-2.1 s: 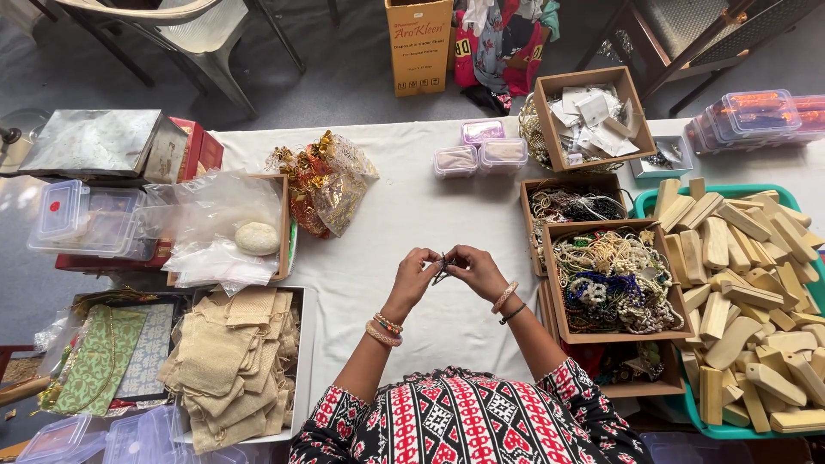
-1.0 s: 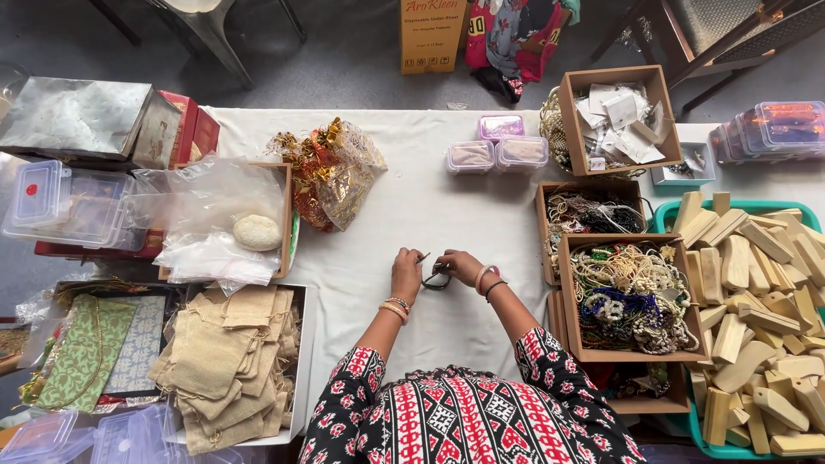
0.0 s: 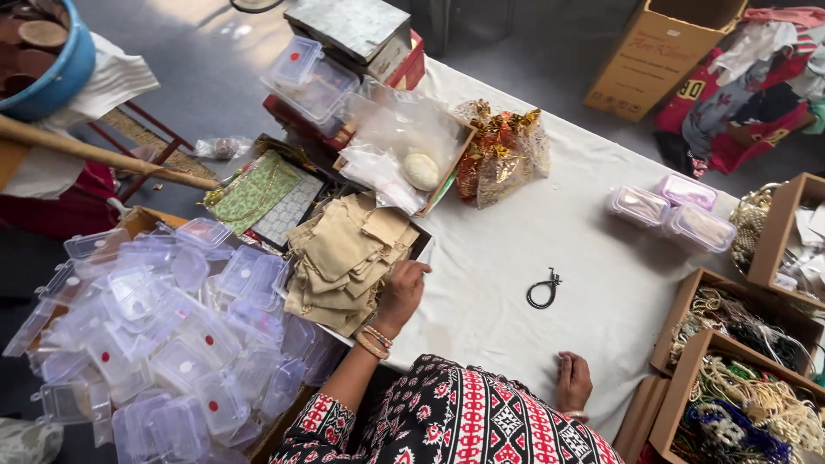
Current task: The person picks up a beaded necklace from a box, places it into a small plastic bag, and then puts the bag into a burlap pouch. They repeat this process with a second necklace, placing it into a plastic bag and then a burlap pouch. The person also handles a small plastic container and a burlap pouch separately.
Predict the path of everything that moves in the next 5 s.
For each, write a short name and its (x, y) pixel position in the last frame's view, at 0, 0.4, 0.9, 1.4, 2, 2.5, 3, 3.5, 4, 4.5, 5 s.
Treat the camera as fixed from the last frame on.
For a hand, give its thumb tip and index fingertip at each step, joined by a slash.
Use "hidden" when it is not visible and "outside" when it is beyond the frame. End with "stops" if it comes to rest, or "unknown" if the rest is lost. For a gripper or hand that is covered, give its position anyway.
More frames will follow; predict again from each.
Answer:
left hand: (419, 276)/(427, 270) (360, 232)/(363, 224) (393, 172)/(395, 167) (401, 209)/(407, 188) (405, 205)/(407, 201) (395, 181)/(406, 168) (383, 156)/(377, 145) (394, 162)/(387, 156) (374, 142)/(375, 138) (366, 161)/(368, 145) (376, 172)/(385, 143)
right hand: (567, 355)/(561, 353) (558, 356)/(556, 357) (556, 357)/(556, 357) (557, 359)/(559, 359) (558, 359)/(559, 359) (559, 359)/(561, 359) (558, 359)/(559, 360) (559, 360)/(560, 360) (567, 355)/(561, 357) (459, 244)/(459, 231) (429, 196)/(425, 179)

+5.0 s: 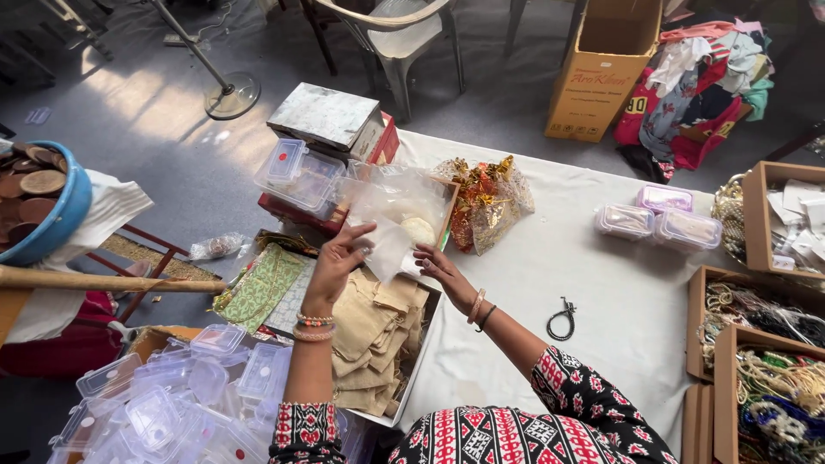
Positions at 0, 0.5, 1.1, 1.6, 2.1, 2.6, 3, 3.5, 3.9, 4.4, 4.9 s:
black cord necklace: (561, 322) (561, 322) (561, 322) (554, 323) (582, 340) (548, 348) (552, 348) (552, 348) (551, 350) (567, 346) (542, 350)
small clear plastic bag: (385, 247) (519, 316) (523, 338) (510, 339) (517, 339) (519, 339) (521, 342) stops
left hand: (370, 254)/(372, 225) (503, 290)/(502, 275) (519, 304)/(521, 293) (547, 360)/(534, 344) (534, 342)/(528, 343) (533, 338)/(528, 343) (535, 344)/(531, 345) (537, 349)/(532, 348) (534, 348)/(532, 347) stops
right hand: (425, 262)/(416, 244) (531, 314)/(539, 289) (534, 342)/(544, 327) (553, 335)/(556, 317) (580, 342)/(585, 332) (536, 346)/(547, 337) (540, 345)/(549, 339) (543, 347)/(549, 339) (541, 353)/(548, 341) (558, 346)/(573, 335) (541, 360)/(542, 341)

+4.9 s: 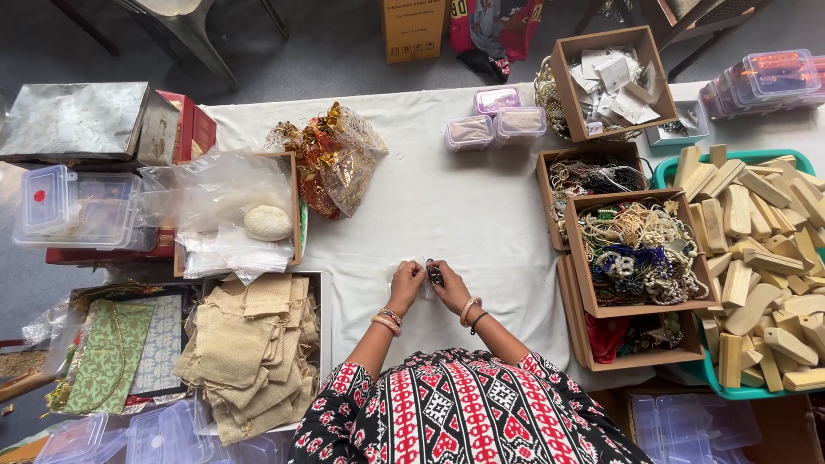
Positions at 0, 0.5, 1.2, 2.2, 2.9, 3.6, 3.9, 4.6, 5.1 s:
black cord necklace: (434, 273) (433, 267) (428, 257) (438, 263) (441, 259) (435, 256) (433, 259) (441, 264) (445, 267)
small clear plastic bag: (415, 278) (411, 274) (419, 268) (429, 255) (433, 262) (429, 252) (430, 252) (436, 260) (429, 260)
left hand: (424, 270)/(421, 272) (426, 267)/(425, 270) (423, 259)/(423, 262) (427, 257)/(427, 255) (431, 257)/(428, 263) (428, 266)/(427, 253) (427, 266)/(429, 248) (423, 270)/(433, 247) (417, 269)/(424, 243)
right hand: (433, 284)/(429, 266) (439, 278)/(430, 262) (428, 274)/(423, 251) (435, 256)/(436, 242) (451, 247)/(450, 239) (433, 263)/(436, 252) (433, 263)/(433, 257) (455, 263)/(444, 244) (455, 271)/(462, 269)

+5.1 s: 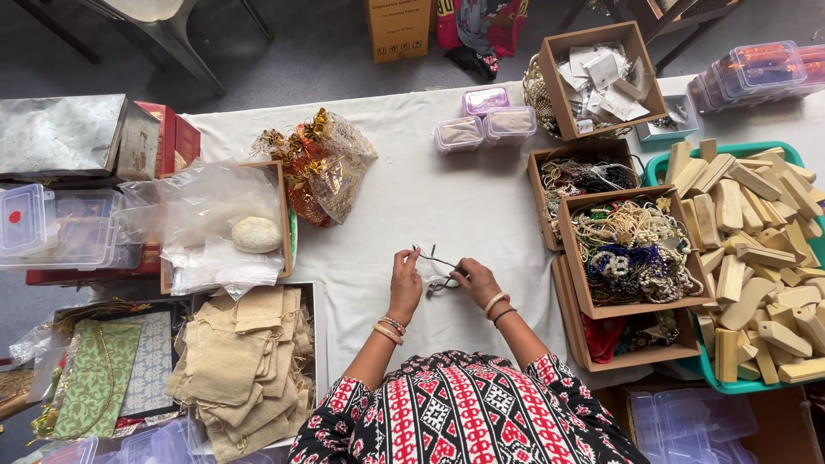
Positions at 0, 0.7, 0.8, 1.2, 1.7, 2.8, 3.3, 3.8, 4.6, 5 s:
black cord necklace: (441, 271) (442, 263) (444, 264) (445, 255) (444, 246) (431, 246) (436, 240) (435, 246) stops
small clear plastic bag: (424, 264) (423, 255) (425, 256) (423, 255) (432, 254) stops
left hand: (413, 274)/(419, 247) (412, 269)/(417, 245) (416, 267)/(416, 247) (410, 267)/(418, 245) (430, 263)/(439, 240) (435, 259)/(432, 236) stops
right hand: (451, 274)/(458, 272) (454, 271)/(448, 261) (447, 277)/(449, 258) (454, 266)/(451, 255) (444, 247)/(444, 243) (446, 256)/(436, 247) (448, 247)/(440, 243) (458, 219)/(449, 223) (451, 236)/(454, 244) (444, 251)/(442, 246)

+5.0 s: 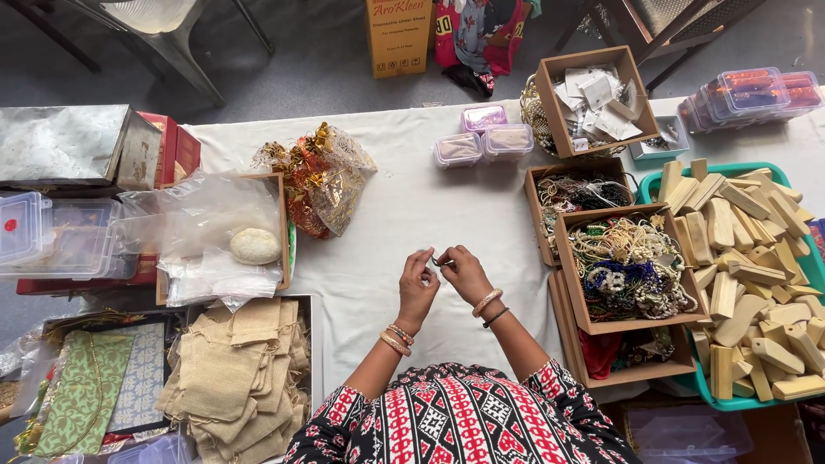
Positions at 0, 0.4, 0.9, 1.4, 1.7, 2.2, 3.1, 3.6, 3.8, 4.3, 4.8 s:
black cord necklace: (434, 266) (435, 268) (434, 267) (429, 275) (429, 270) (431, 281) (430, 284) (423, 273) (422, 265) (439, 277) (421, 272)
left hand: (434, 274)/(434, 247) (433, 275)/(433, 247) (434, 274)/(434, 245) (432, 273)/(429, 245) (435, 268)/(428, 242) (424, 276)/(426, 271) (418, 270)/(406, 252) (405, 259)/(411, 246) (407, 261)/(411, 247) (425, 269)/(424, 258) (406, 255)/(396, 246)
right hand: (443, 266)/(441, 262) (448, 274)/(444, 262) (438, 253)/(441, 243) (448, 280)/(447, 267) (438, 276)/(438, 255) (458, 248)/(442, 249) (454, 248)/(443, 254) (447, 251)/(440, 244) (442, 251)/(439, 241) (446, 250)/(446, 244) (444, 258)/(437, 250)

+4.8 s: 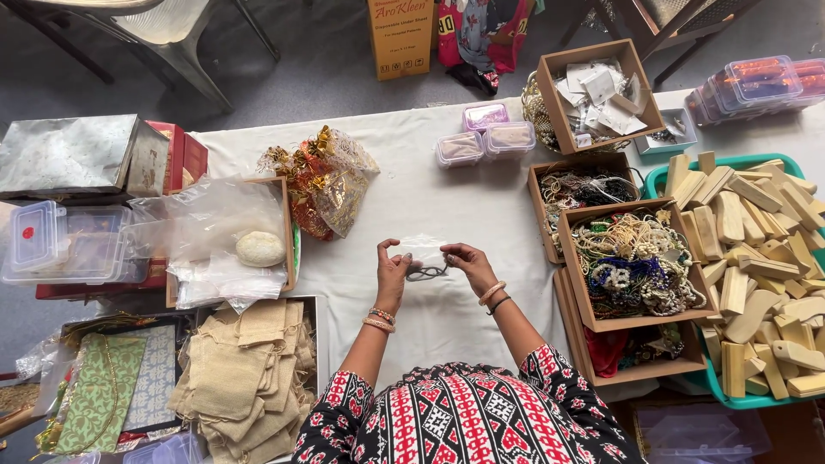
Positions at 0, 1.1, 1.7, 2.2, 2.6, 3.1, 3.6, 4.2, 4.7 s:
black cord necklace: (425, 271) (434, 270) (432, 258) (435, 255) (434, 256) (426, 259) stops
left hand: (410, 253)/(400, 244) (418, 261)/(416, 257) (421, 262)/(416, 248) (425, 265)/(414, 240) (434, 280)/(423, 247) (395, 356)/(389, 333) (253, 359)/(228, 354) (251, 343)/(251, 333) (231, 327)/(234, 324)

